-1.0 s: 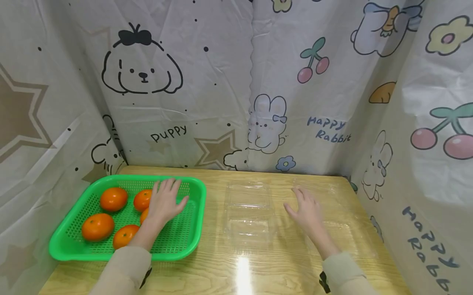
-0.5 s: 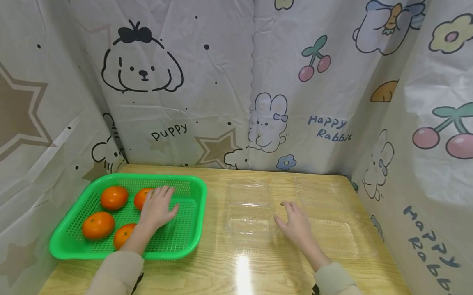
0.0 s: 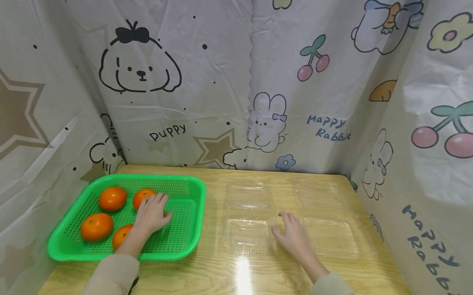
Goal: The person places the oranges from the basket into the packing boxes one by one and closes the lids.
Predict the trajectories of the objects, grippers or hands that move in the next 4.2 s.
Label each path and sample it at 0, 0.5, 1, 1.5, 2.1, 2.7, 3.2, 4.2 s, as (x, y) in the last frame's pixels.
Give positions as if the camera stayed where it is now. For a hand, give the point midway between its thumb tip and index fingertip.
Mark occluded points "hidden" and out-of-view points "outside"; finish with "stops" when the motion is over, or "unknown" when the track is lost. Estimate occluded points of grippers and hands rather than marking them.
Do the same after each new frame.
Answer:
orange: (151, 216) (151, 216) (157, 215) (157, 216) (158, 216) (164, 214) (171, 209) (187, 199)
left hand: (168, 202) (165, 206) (163, 208) (162, 211) (163, 211) (168, 208) (174, 205) (187, 196)

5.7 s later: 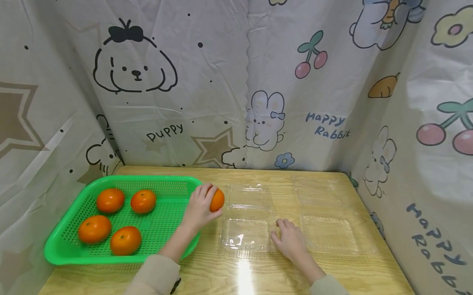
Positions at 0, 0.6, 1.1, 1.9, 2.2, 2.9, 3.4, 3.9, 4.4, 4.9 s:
orange: (214, 200) (227, 207) (237, 215) (250, 220) (254, 221) (263, 224) stops
left hand: (215, 197) (227, 204) (237, 213) (249, 218) (253, 219) (261, 222) stops

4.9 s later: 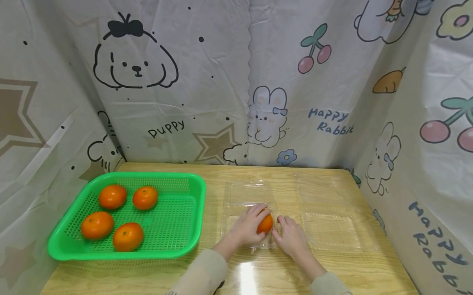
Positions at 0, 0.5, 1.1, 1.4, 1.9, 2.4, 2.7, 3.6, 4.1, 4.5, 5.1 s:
left hand: (262, 218) (254, 217) (244, 214) (241, 214) (226, 212) (210, 210) (195, 207) (159, 206) (145, 209) (139, 215) (135, 222)

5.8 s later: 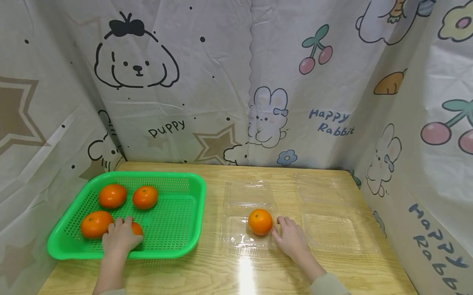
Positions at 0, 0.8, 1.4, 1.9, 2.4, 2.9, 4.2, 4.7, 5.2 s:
orange: (132, 233) (136, 228) (144, 220) (157, 212) (172, 208) (183, 206) (214, 209) (225, 217) (233, 222)
left hand: (135, 223) (141, 221) (147, 214) (161, 208) (174, 205) (185, 203) (215, 208) (225, 216) (233, 220)

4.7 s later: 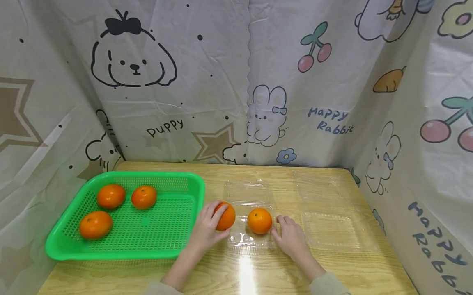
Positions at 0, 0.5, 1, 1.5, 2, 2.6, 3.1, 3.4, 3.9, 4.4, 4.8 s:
orange: (224, 216) (232, 222) (237, 226) (239, 228) stops
left hand: (224, 215) (232, 220) (238, 223) (239, 225) (240, 225) (241, 224) (240, 223) (240, 216) (230, 195) (225, 189) (222, 188)

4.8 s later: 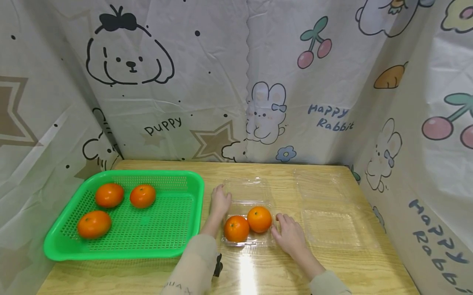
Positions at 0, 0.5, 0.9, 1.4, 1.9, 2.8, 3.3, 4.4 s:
left hand: (222, 187) (220, 187) (221, 186) (222, 179) (225, 171) (225, 170) (226, 176) (228, 192)

